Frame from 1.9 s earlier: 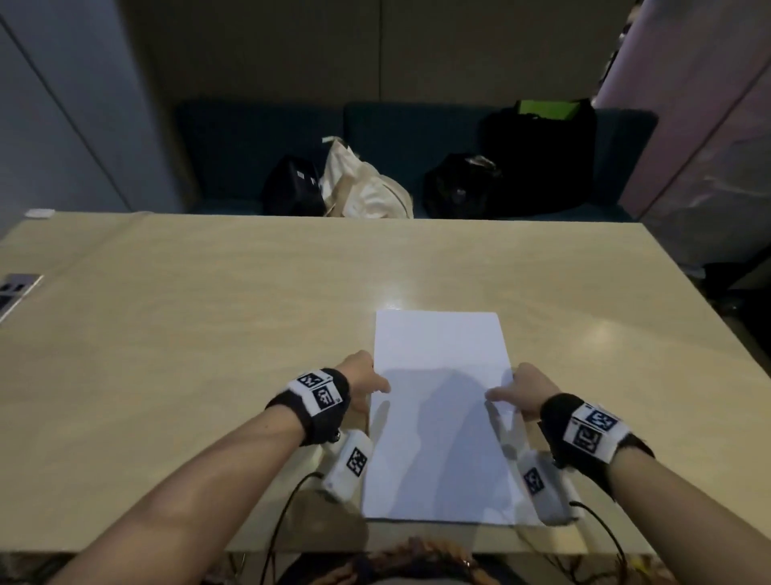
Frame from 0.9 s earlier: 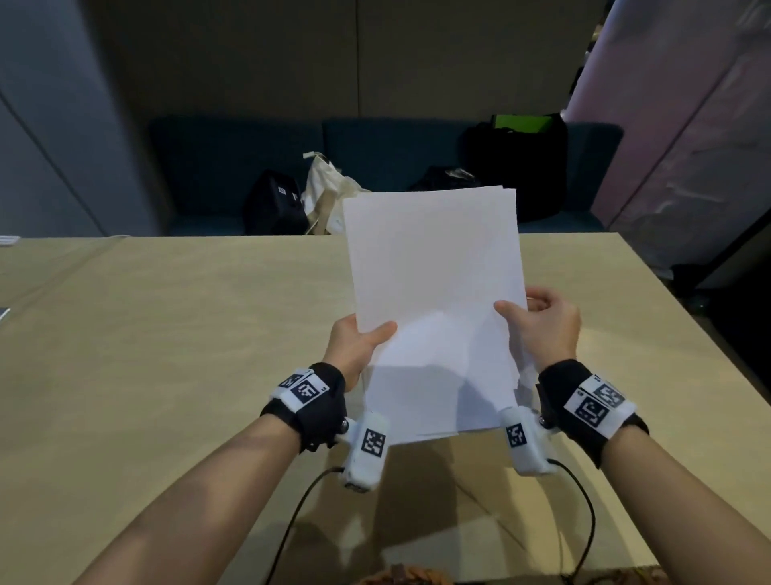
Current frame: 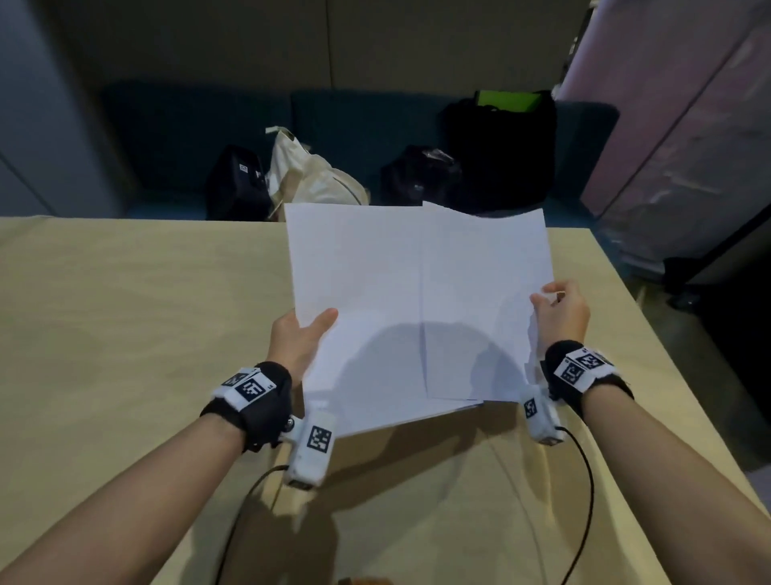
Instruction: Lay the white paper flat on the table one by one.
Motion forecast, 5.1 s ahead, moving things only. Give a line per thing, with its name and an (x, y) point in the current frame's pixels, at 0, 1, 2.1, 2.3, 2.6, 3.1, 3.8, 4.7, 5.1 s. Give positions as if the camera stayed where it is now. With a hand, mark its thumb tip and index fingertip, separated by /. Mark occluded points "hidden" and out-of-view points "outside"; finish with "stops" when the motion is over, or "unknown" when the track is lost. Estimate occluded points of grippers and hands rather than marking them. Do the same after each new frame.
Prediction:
stack of white paper: (367, 316) (405, 327) (411, 336) (410, 337) (411, 338) (411, 341) (405, 316) (319, 317) (340, 323)
white paper sheet: (484, 302) (534, 289) (559, 291) (560, 291) stops
left hand: (333, 310)/(326, 302) (364, 320)/(355, 312) (370, 326)/(362, 319) (368, 327)/(361, 320) (370, 328)/(363, 320) (369, 330)/(362, 322) (367, 314)/(358, 308) (277, 313)/(272, 312) (298, 319)/(291, 316)
right hand: (540, 295)/(542, 291) (538, 330)/(537, 318) (561, 332)/(563, 315) (562, 331)/(565, 313) (562, 330)/(564, 313) (563, 330)/(566, 312) (471, 320)/(484, 303) (489, 309)/(487, 294) (433, 328)/(437, 310)

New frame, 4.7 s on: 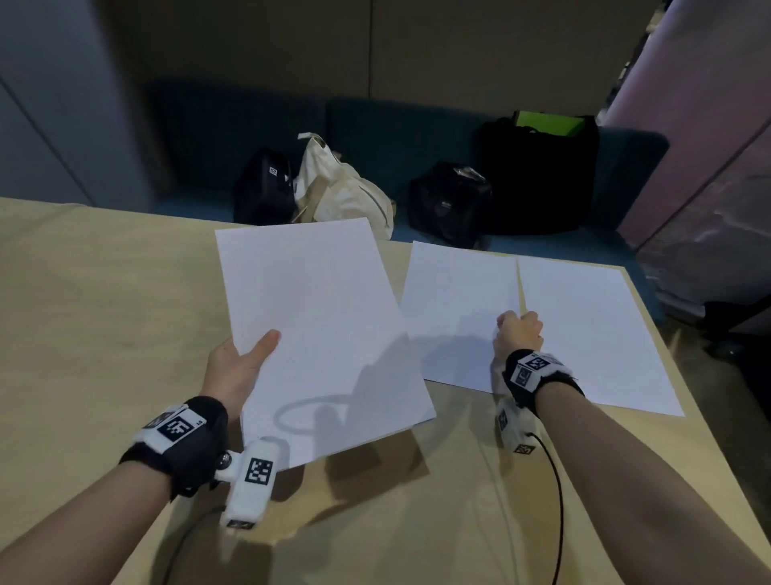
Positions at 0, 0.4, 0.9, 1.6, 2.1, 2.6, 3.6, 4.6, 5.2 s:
stack of white paper: (320, 338) (342, 346) (345, 354) (345, 362) (346, 361) (332, 348) (156, 314) (165, 323) (166, 329)
left hand: (277, 330)/(274, 327) (298, 338)/(294, 333) (299, 345)/(296, 338) (300, 353)/(296, 343) (299, 351)/(296, 345) (289, 339)/(285, 334) (96, 308)/(102, 302) (106, 317)/(118, 316) (107, 323)/(119, 319)
right hand: (505, 344)/(504, 327) (442, 359)/(449, 340) (448, 361)/(454, 334) (442, 358)/(450, 330) (440, 357)/(449, 333) (403, 345)/(411, 328) (374, 295)/(372, 291) (289, 343)/(299, 325) (283, 344)/(293, 326)

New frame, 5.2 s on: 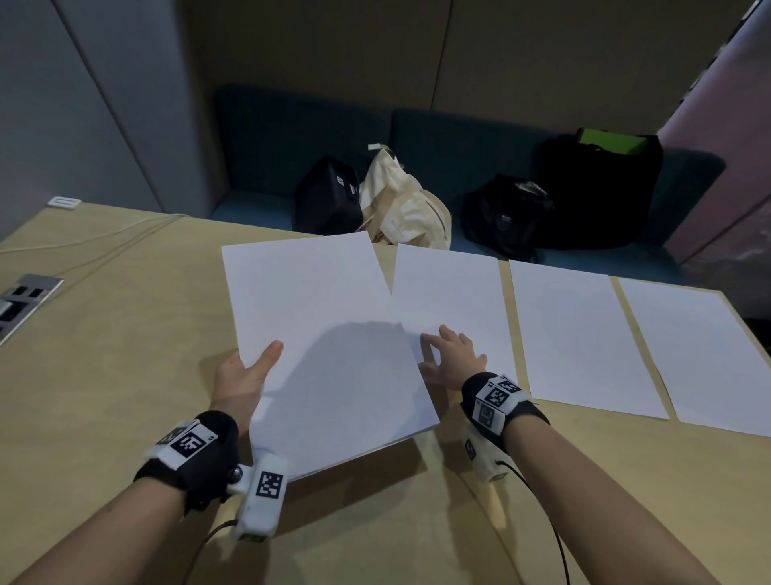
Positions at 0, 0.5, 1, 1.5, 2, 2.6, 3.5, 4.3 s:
stack of white paper: (325, 350) (328, 352) (329, 350) (313, 339) (221, 348) (208, 335) (216, 346) (210, 335)
left hand: (278, 343)/(278, 339) (279, 346)/(278, 339) (280, 345)/(277, 338) (265, 335)/(261, 330) (177, 347)/(176, 345) (151, 343)/(154, 343) (159, 353)/(163, 350) (157, 350)/(154, 345)
right hand: (420, 364)/(422, 345) (421, 364)/(424, 338) (423, 348)/(428, 329) (390, 324)/(396, 318) (411, 292)/(398, 279) (360, 313)/(366, 299) (342, 355)/(323, 327) (300, 321)/(303, 317)

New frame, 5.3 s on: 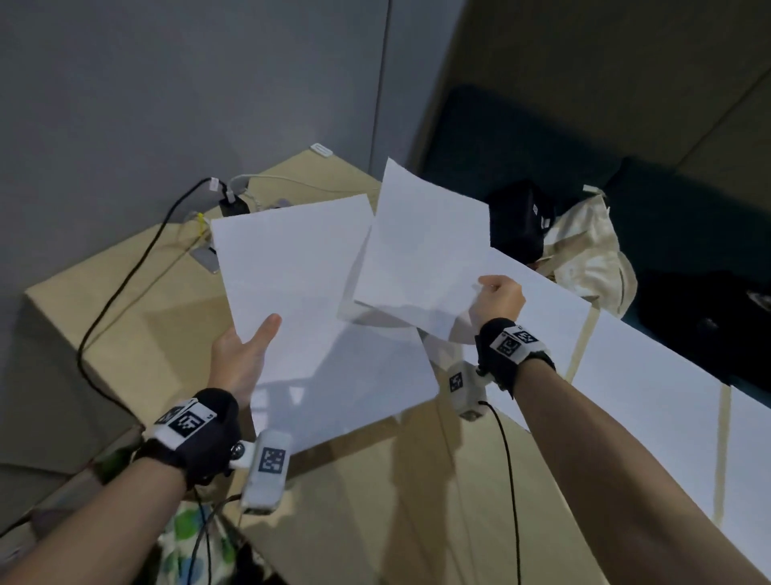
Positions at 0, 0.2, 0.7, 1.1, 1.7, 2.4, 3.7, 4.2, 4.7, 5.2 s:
stack of white paper: (320, 323) (301, 312) (295, 316) (300, 321) (304, 331) (309, 335) (405, 342) (526, 350) (524, 364) (553, 387)
white paper sheet: (424, 251) (433, 265) (411, 257) (414, 253) (416, 252) (417, 251) hidden (393, 266) stops
white paper sheet: hidden hidden hidden hidden hidden hidden hidden (290, 410) (284, 399) (279, 387)
left hand: (275, 314)/(269, 308) (253, 313)/(248, 308) (247, 315)/(243, 308) (254, 319)/(250, 314) (257, 329)/(256, 324) (260, 327)/(257, 324) (331, 344)/(318, 368) (232, 379)/(214, 399) (324, 437)/(299, 373) (306, 443)/(297, 365)
right hand: (497, 293)/(485, 282) (476, 295)/(470, 283) (416, 306)/(434, 300) (400, 303)/(394, 296) (392, 306)/(391, 293) (396, 307)/(393, 292) (472, 364)/(466, 369) (563, 404)/(559, 398) (566, 416)/(572, 417) (594, 443)/(592, 429)

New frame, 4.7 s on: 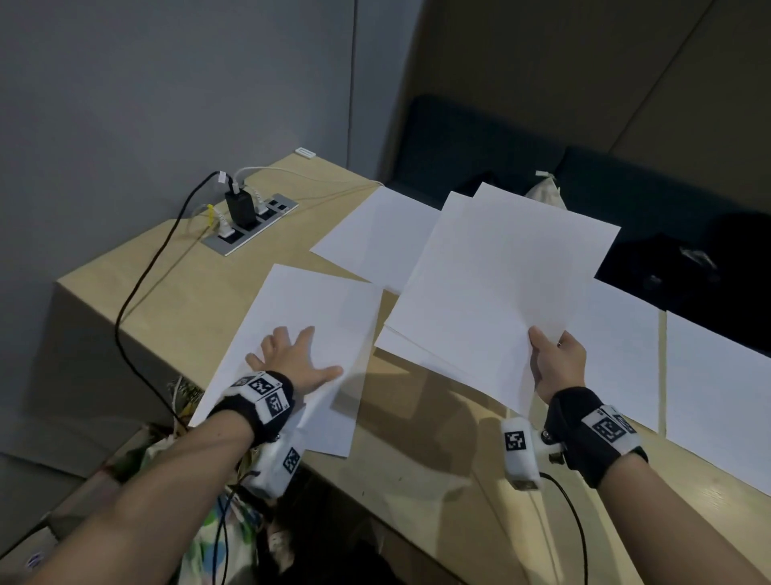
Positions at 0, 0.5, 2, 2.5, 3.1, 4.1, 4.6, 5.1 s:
stack of white paper: (496, 292) (522, 310) (509, 326) (508, 326) (488, 330) (636, 369) (626, 393) (635, 408)
white paper sheet: (299, 356) (293, 348) (288, 342) (289, 341) (280, 335) stops
white paper sheet: hidden hidden hidden hidden hidden (437, 435) (432, 432) (425, 425)
left hand: (341, 370)/(312, 326) (325, 379)/(309, 322) (327, 376)/(306, 319) (326, 375)/(307, 318) (406, 312)/(409, 325) (397, 378)/(381, 378) (455, 401)/(441, 369) (456, 460)/(443, 388)
right hand: (533, 328)/(537, 325) (557, 345)/(555, 338) (548, 363)/(549, 358) (548, 362)/(548, 358) (532, 364)/(531, 369) (666, 421)/(661, 415) (661, 443)/(656, 435) (673, 456)/(668, 448)

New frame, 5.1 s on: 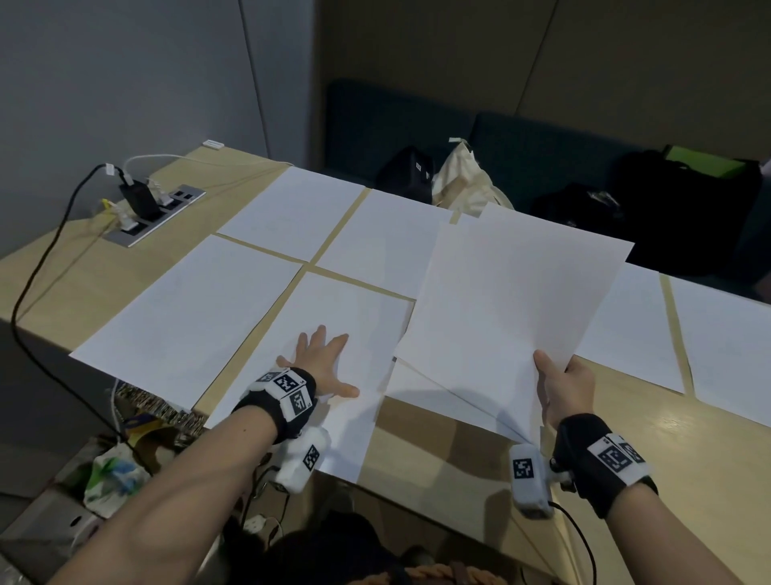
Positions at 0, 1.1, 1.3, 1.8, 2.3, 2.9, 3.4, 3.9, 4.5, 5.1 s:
stack of white paper: (508, 320) (520, 328) (522, 329) (521, 329) (523, 329) (506, 329) (614, 355) (665, 374) (659, 393) (668, 399)
white paper sheet: hidden hidden hidden hidden hidden hidden (469, 421) (459, 443) (458, 423) (455, 417)
left hand: (357, 393)/(347, 335) (353, 394)/(345, 332) (353, 393)/(345, 331) (352, 391)/(344, 330) (349, 392)/(342, 331) (410, 330)/(405, 317) (421, 379)/(408, 353) (466, 428)/(484, 393) (478, 455)/(486, 389) (480, 452)/(484, 384)
right hand: (536, 352)/(539, 349) (549, 364)/(553, 360) (552, 365)/(556, 362) (550, 364)/(553, 360) (552, 365)/(556, 360) (542, 366)/(536, 365) (628, 405)/(630, 400) (673, 424)/(673, 421) (679, 443)/(676, 439) (684, 449)/(690, 448)

